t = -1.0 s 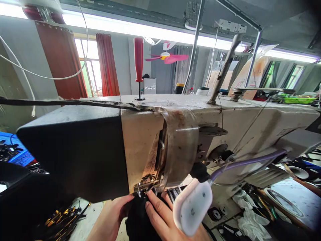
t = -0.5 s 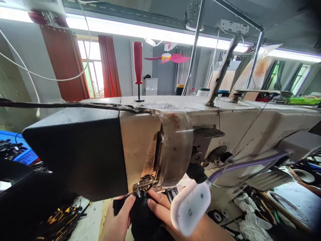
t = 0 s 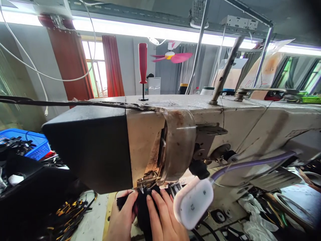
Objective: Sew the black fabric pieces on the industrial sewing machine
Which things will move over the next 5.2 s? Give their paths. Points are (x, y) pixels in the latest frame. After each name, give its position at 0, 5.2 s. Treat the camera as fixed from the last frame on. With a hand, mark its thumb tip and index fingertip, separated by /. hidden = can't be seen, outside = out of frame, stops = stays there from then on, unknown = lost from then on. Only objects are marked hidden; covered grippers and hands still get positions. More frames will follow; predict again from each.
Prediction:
black fabric boot upper with zipper: (143, 211) outside
left hand: (137, 188)/(136, 197) outside

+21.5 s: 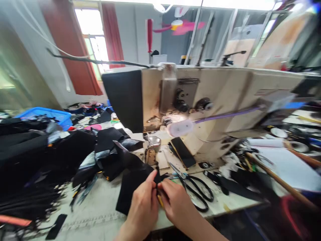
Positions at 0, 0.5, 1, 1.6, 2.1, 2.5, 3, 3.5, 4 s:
black fabric boot upper with grey lining: (133, 182) (131, 184) (133, 180) (133, 177) (134, 177) (137, 178) (130, 178) (112, 198) (115, 189)
small black fabric patch: (157, 187) (154, 190) (154, 187) (154, 188) (160, 187) (168, 201) (176, 180) (152, 192) (136, 196)
left hand: (153, 190)/(156, 172) (154, 189)/(151, 171) (152, 186)/(150, 172) (151, 185)/(151, 173) (154, 190)/(157, 177) (162, 202)/(169, 204) (163, 188)/(158, 174) (120, 213)/(123, 203) (121, 198)/(125, 194)
right hand: (162, 190)/(158, 196) (155, 190)/(157, 195) (160, 190)/(156, 193) (172, 187)/(173, 192) (164, 192)/(164, 192) (171, 198)/(168, 197) (176, 183)/(174, 176) (150, 192)/(148, 193) (130, 197)/(138, 193)

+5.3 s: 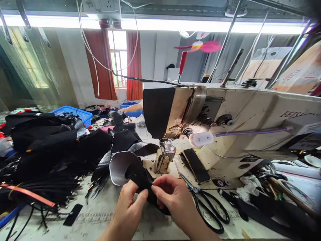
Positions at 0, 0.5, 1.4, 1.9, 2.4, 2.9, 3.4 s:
black fabric boot upper with grey lining: (140, 181) (145, 184) (145, 183) (153, 199) (171, 180) (164, 169) (166, 167)
left hand: (147, 188)/(152, 185) (147, 179)/(148, 185) (151, 182)/(151, 184) (147, 187)/(151, 182) (163, 185)/(165, 178) (167, 167)/(165, 166) (166, 157)/(164, 160)
right hand: (151, 187)/(153, 188) (161, 176)/(161, 183) (154, 186)/(155, 182) (156, 188)/(159, 188) (171, 169)/(178, 169) (173, 180)/(163, 165) (179, 161)/(172, 156)

